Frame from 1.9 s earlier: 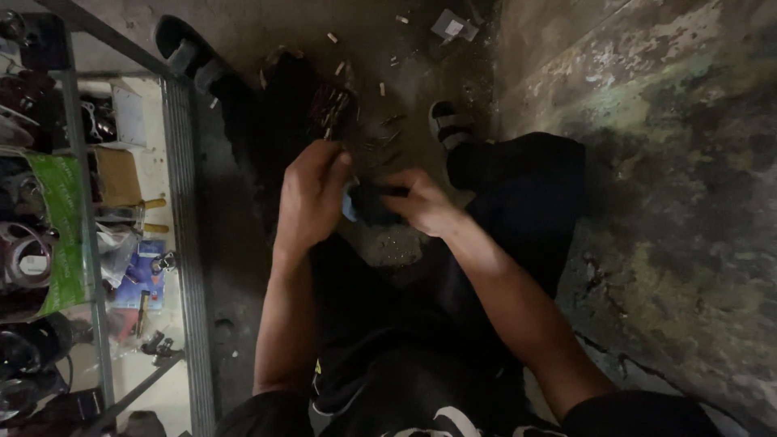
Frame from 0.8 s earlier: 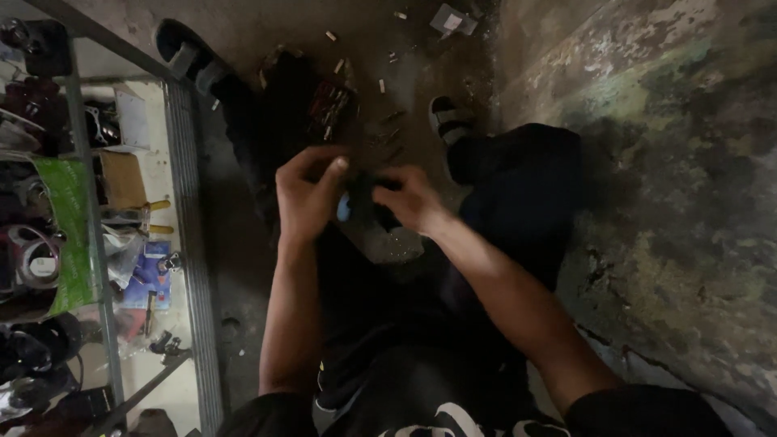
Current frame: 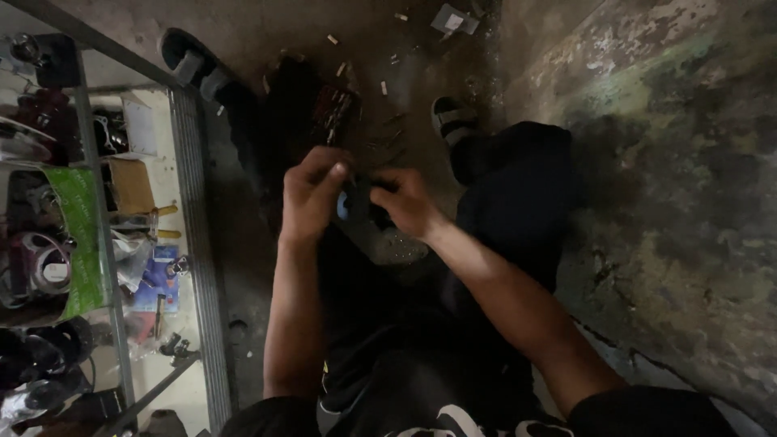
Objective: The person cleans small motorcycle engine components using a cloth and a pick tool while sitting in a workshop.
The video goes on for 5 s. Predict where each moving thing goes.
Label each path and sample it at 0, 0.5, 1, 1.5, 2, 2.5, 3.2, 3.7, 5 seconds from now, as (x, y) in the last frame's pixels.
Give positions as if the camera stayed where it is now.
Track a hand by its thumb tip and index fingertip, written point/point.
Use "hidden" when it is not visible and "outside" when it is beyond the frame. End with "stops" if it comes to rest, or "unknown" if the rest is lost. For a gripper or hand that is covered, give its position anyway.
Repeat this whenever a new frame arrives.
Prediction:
dark blue cloth rag: (359, 202) (353, 186) (355, 186) (368, 148) (352, 223) (348, 220) (355, 197) (351, 194) (362, 185)
metal twist drill bit: (350, 180) (349, 169) (348, 176) (342, 188) (337, 211) (319, 202) (305, 178) (319, 180) (349, 165)
left hand: (344, 165)/(349, 158) (333, 176)/(331, 169) (346, 198)/(341, 189) (317, 204)/(314, 193) (328, 205)/(326, 189) (302, 194)/(296, 185) (315, 183)/(321, 175) (325, 190)/(336, 180) (340, 193)/(346, 198)
right hand: (372, 193)/(364, 189) (363, 184)/(351, 172) (359, 181)/(345, 177) (394, 157)/(383, 153) (355, 214)/(342, 199) (355, 218)/(345, 208) (364, 194)/(363, 185) (368, 196)/(359, 178) (372, 179)/(363, 182)

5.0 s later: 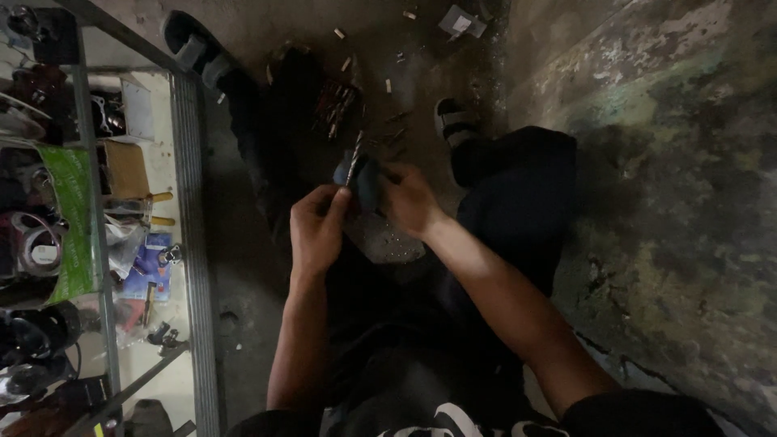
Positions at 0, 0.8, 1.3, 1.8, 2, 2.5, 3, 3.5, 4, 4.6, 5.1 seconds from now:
dark blue cloth rag: (364, 182) (369, 183) (368, 180) (369, 184) (369, 174) (374, 171) (375, 179) (343, 206) (349, 197) (353, 154) (333, 202)
metal twist drill bit: (353, 161) (370, 170) (370, 166) (364, 176) (364, 193) (360, 187) (353, 192) (322, 201) (319, 178) hidden hidden
left hand: (344, 189)/(349, 194) (359, 199)/(370, 206) (363, 200)/(360, 197) (367, 201)/(363, 196) (364, 205)/(367, 208) (357, 201)/(362, 211) (340, 201)/(343, 216) (303, 180)/(315, 199) (327, 186)/(325, 176) (320, 185)/(314, 173) (321, 150)/(311, 137)
right hand: (375, 176)/(365, 179) (388, 175)/(381, 171) (382, 170)/(374, 172) (380, 168)/(371, 166) (381, 163)/(373, 162) (384, 160)/(378, 161) (382, 168)/(369, 164) (367, 205)/(359, 185) (357, 193)/(347, 181) (399, 148)/(387, 134) (349, 148)/(333, 130)

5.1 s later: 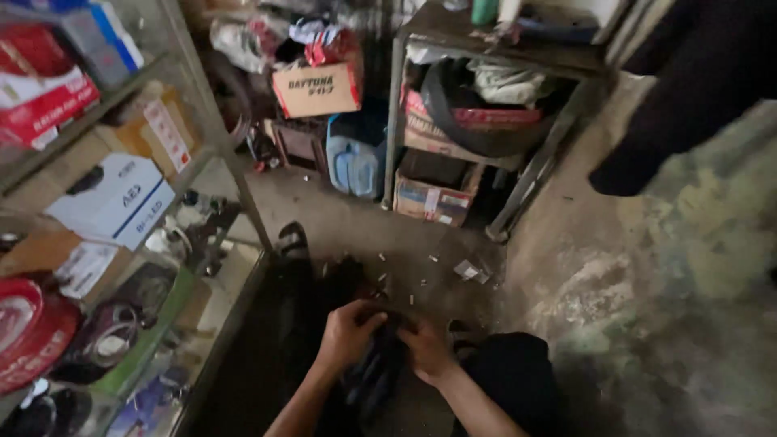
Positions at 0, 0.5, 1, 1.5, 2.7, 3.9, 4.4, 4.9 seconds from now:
dark blue cloth rag: (379, 362) (398, 310) (401, 283) (409, 281) (405, 272) (410, 286) (411, 277) (412, 270)
metal twist drill bit: hidden (387, 283) (386, 248) (385, 244) (399, 242) (398, 252) stops
left hand: (384, 317)/(378, 307) (387, 282)/(380, 287) (383, 247)/(389, 250) (379, 241)/(382, 243) (391, 258)/(394, 255) (398, 253)/(392, 249) (396, 254)/(392, 251) (400, 256)/(399, 253)
right hand: (399, 323)/(389, 309) (396, 293)/(394, 280) (395, 255)/(397, 244) (397, 251)/(399, 241) (408, 247)/(407, 240) (409, 247)/(413, 240) stops

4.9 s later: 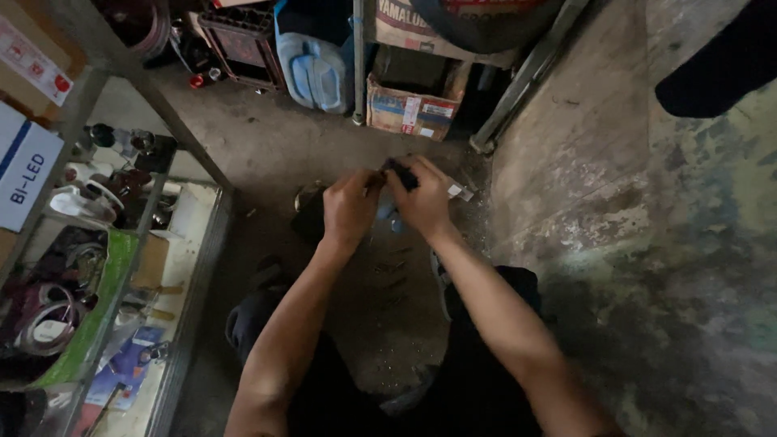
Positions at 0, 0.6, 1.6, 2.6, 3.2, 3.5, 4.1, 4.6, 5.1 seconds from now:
dark blue cloth rag: (393, 198) (397, 213) (393, 223) (400, 216) (415, 202) (416, 209) (429, 206) stops
metal twist drill bit: (381, 176) (386, 173) (381, 186) (383, 173) (396, 180) (406, 183) (413, 178) (416, 180) (419, 181)
left hand: (379, 180)/(378, 177) (380, 181)/(381, 175) (389, 178)/(385, 171) (385, 173)/(379, 164) (388, 183)/(396, 193) (401, 191)/(404, 203) (408, 195)/(402, 192) stops
right hand: (393, 167)/(400, 160) (401, 166)/(404, 163) (398, 173)/(395, 168) (403, 167)/(400, 164) (414, 162)/(423, 153) (416, 169)/(422, 157) (430, 164)/(438, 156) (437, 161)/(443, 151) (442, 159)/(448, 149)

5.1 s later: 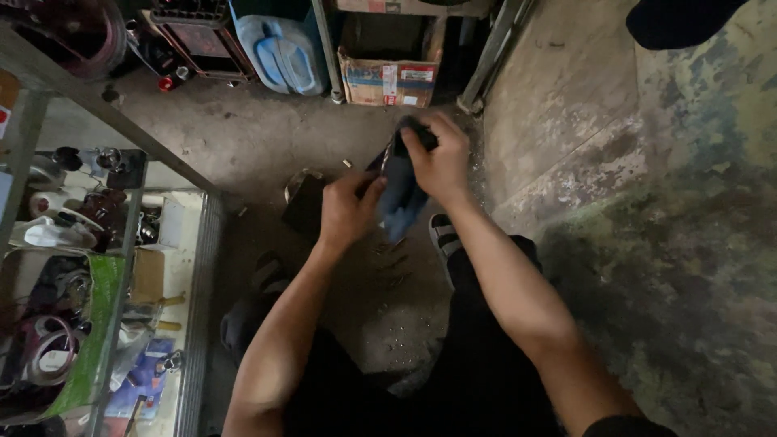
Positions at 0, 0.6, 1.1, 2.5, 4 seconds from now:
dark blue cloth rag: (402, 185) (395, 196) (372, 194) (383, 193) (392, 213)
metal twist drill bit: (386, 159) (392, 178) (354, 167) (364, 157) (372, 185)
left hand: (382, 180)/(375, 176) (373, 185)/(368, 177) (343, 153)/(341, 149) (362, 175)/(363, 167) (352, 182)/(358, 189)
right hand: (404, 132)/(409, 119) (403, 146)/(396, 141) (368, 178)/(359, 163) (371, 162)/(372, 144) (399, 169)/(391, 167)

